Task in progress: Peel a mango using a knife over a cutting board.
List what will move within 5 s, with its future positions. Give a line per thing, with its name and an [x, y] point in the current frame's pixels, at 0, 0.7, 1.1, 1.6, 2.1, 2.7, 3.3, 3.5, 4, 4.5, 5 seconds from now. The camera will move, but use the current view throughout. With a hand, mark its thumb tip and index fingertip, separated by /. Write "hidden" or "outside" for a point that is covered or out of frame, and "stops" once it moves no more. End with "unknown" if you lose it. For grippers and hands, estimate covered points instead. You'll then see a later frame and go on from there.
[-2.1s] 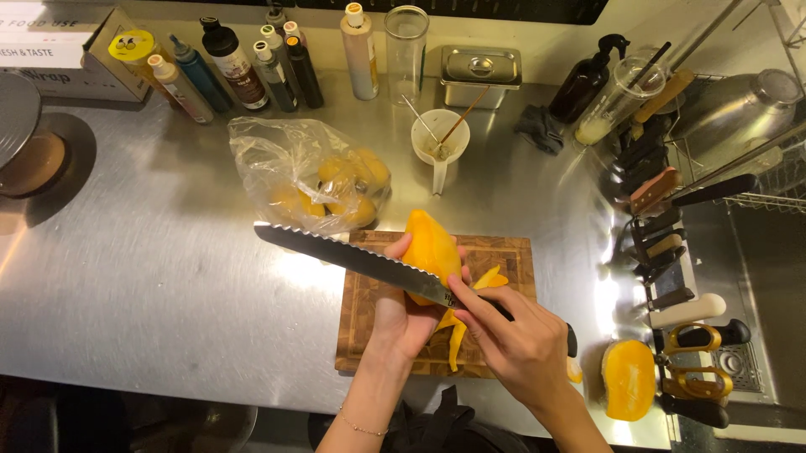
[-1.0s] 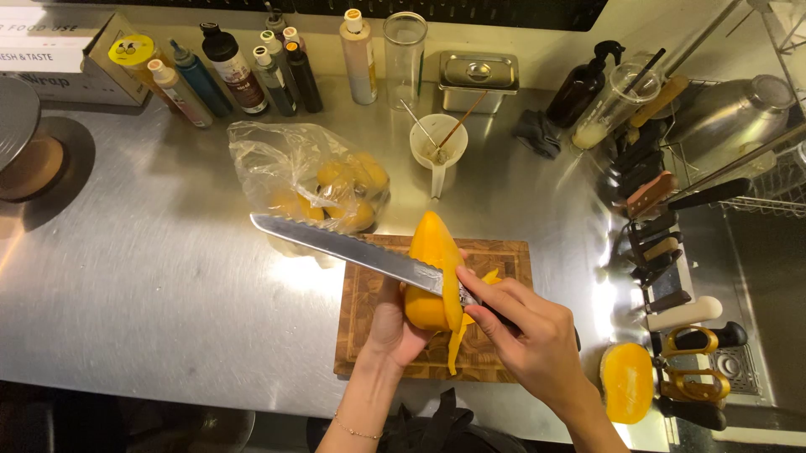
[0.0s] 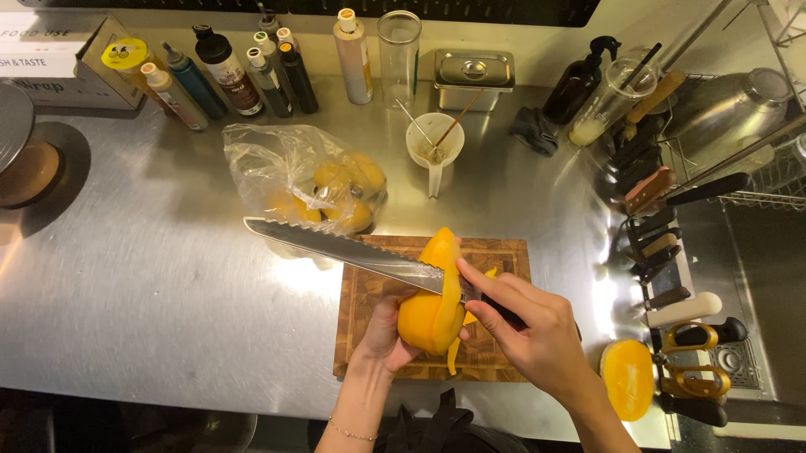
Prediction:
yellow mango: [432, 294] [435, 306] [436, 316] [434, 323] [427, 309] [403, 267] [414, 264] [419, 264] stops
long serrated knife with black handle: [409, 272] [416, 264] [418, 255] [424, 247] [461, 223] [419, 262] [398, 288] [403, 281] [405, 285] [405, 273] [407, 268]
left hand: [409, 277]/[454, 263] [417, 287]/[465, 260] [416, 287]/[471, 289] [415, 296]/[470, 292] [419, 285]/[445, 267] [375, 234]/[414, 234] [392, 230]/[431, 239] [397, 233]/[432, 238] [402, 239]/[436, 240] [405, 243]/[441, 242] [405, 246]/[430, 233]
right hand: [470, 308]/[463, 260] [474, 302]/[467, 258] [479, 294]/[473, 248] [486, 289]/[473, 250] [504, 278]/[493, 251] [469, 299]/[471, 261] [436, 313]/[431, 279] [441, 311]/[435, 278] [453, 312]/[442, 274] [456, 307]/[447, 267] [457, 302]/[449, 258]

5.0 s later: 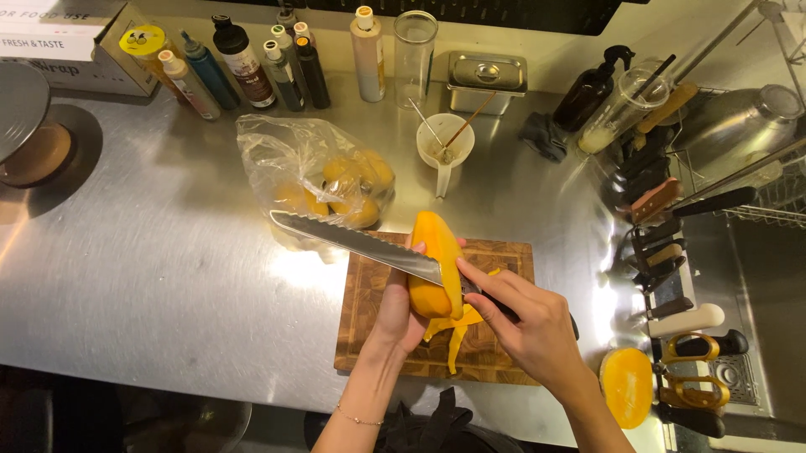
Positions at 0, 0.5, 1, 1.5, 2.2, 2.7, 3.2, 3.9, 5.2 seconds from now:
yellow mango: [435, 266] [435, 272] [438, 283] [441, 296] [443, 313] [445, 328] [395, 276] [425, 261] [432, 266]
long serrated knife with black handle: [419, 266] [421, 262] [423, 263] [427, 256] [435, 249] [442, 259] [509, 241] [405, 296] [416, 279]
left hand: [417, 244]/[442, 232] [419, 250]/[453, 238] [423, 263]/[448, 233] [427, 273]/[459, 236] [429, 284]/[478, 288] [432, 310]/[472, 274] [387, 253]/[415, 247] [401, 232]/[438, 235] [413, 250]/[431, 227]
right hand: [469, 302]/[462, 258] [472, 296]/[466, 252] [476, 297]/[467, 253] [480, 292]/[471, 252] [492, 285]/[480, 243] [506, 295]/[486, 265] [538, 291]/[530, 263] [450, 322]/[446, 282] [470, 312]/[464, 272]

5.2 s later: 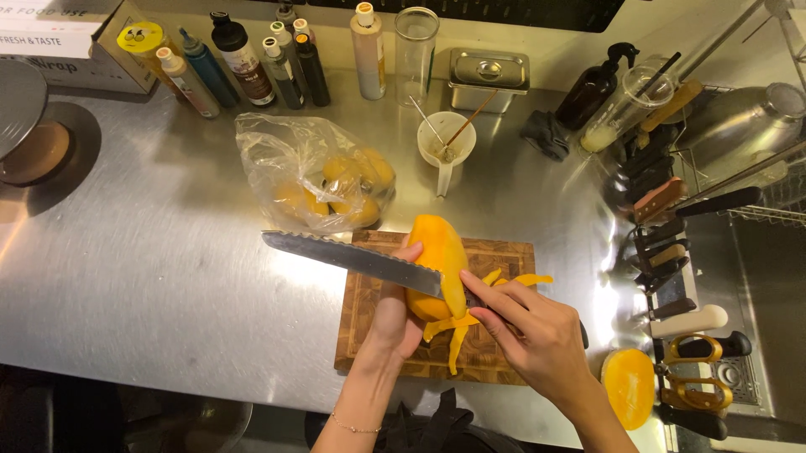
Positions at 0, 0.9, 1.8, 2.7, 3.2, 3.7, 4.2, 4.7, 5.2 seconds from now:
yellow mango: [435, 266] [444, 279] [455, 303] [389, 262] [433, 268] [438, 267] [437, 267] [436, 268] [439, 277]
long serrated knife with black handle: [418, 278] [427, 257] [438, 244] [497, 247] [412, 303] [418, 296] [421, 294] [421, 284] [427, 267]
left hand: [415, 249]/[433, 226] [426, 267]/[443, 229] [438, 288]/[465, 240] [368, 234]/[412, 235] [404, 246]/[452, 240] [411, 241]/[458, 239] [407, 240]/[458, 238] [407, 252]/[448, 235] [400, 250]/[450, 231]
right hand: [473, 312]/[467, 271] [482, 300]/[478, 253] [497, 287]/[491, 244] [537, 303]/[528, 274] [472, 324]/[475, 278] [462, 325]/[454, 283] [469, 323]/[461, 281] [477, 319]/[468, 276] [486, 305]/[479, 263]

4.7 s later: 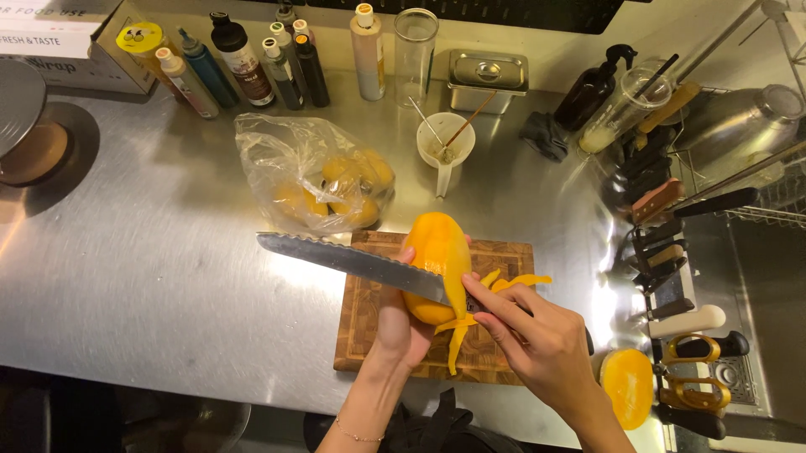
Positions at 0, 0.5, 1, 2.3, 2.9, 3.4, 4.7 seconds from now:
yellow mango: [436, 267] [439, 276] [446, 288] [419, 264] [436, 255] [437, 258] [445, 273]
long serrated knife with black handle: [421, 283] [427, 265] [433, 255] [497, 261] [416, 289] [419, 289] [430, 260]
left hand: [407, 251]/[448, 234] [400, 249]/[450, 230] [418, 272]/[455, 245] [394, 240]/[437, 234] [409, 231]/[453, 230] [408, 236]/[451, 231] [415, 254]/[450, 241]
right hand: [477, 317]/[468, 275] [485, 304]/[479, 262] [493, 299]/[490, 254] [506, 288]/[510, 281] [460, 319]/[456, 277] [463, 320]/[457, 278] [483, 299]/[482, 256]

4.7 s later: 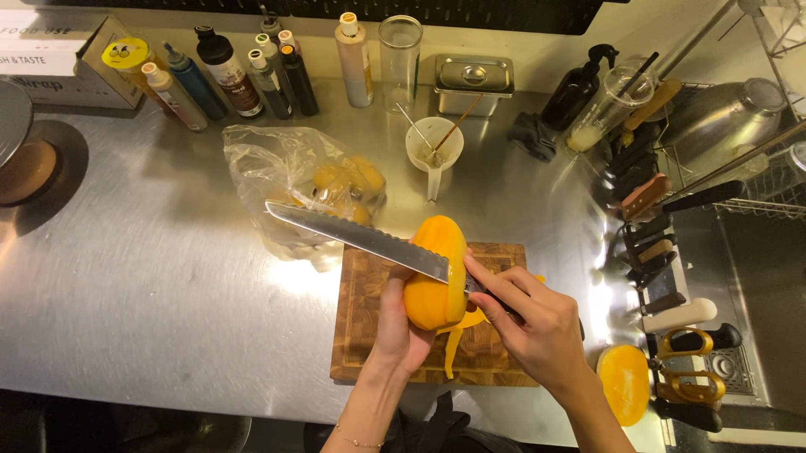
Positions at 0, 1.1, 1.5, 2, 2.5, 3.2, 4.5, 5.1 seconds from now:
yellow mango: [436, 273] [442, 291] [431, 291] [428, 271] [428, 267] [433, 276] [445, 304] [449, 327]
long serrated knife with black handle: [419, 260] [526, 238] [524, 259] [402, 305] [408, 293] [414, 280] [428, 254] [431, 264]
left hand: [405, 255]/[440, 241] [442, 281]/[435, 248] [413, 269]/[438, 256] [403, 246]/[444, 241] [405, 247]/[440, 239] [414, 258]/[439, 238] [431, 286]/[454, 245] [439, 319]/[465, 259]
right hand: [474, 297]/[470, 255] [509, 290]/[495, 281] [493, 300]/[495, 300] [460, 331]/[462, 288] [455, 326]/[450, 290] [465, 317]/[462, 276] [492, 298]/[487, 254] [505, 306]/[492, 265]

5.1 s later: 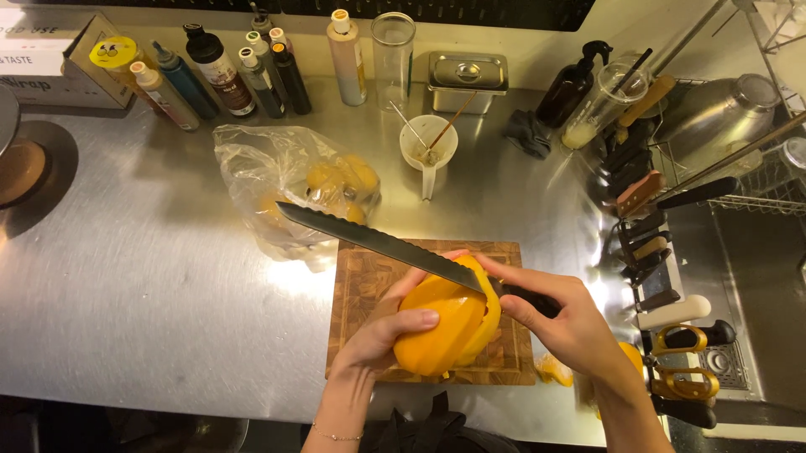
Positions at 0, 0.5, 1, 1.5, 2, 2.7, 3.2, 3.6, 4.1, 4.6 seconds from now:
yellow mango: [443, 322] [447, 329] [436, 317] [403, 266] [412, 260] [416, 270] [419, 276] [424, 283] [435, 296] [415, 285]
long serrated knife with black handle: [426, 259] [434, 253] [458, 251] [475, 280] [396, 289] [397, 285] [400, 272] [409, 257] [496, 225] [513, 251]
left hand: [433, 313]/[460, 254] [439, 333]/[463, 274] [432, 311]/[454, 266] [374, 237]/[419, 241] [384, 235]/[424, 237] [389, 248]/[422, 244] [391, 253]/[426, 248] [400, 258]/[440, 256] [412, 265]/[451, 263] [390, 259]/[425, 261]
right hand: [500, 301]/[487, 260] [508, 299]/[484, 266] [508, 293]/[488, 272] [491, 310]/[487, 272] [443, 325]/[438, 286] [449, 320]/[444, 278] [453, 312]/[451, 268] [461, 300]/[459, 255] [488, 277]/[488, 247] [486, 293]/[493, 271]

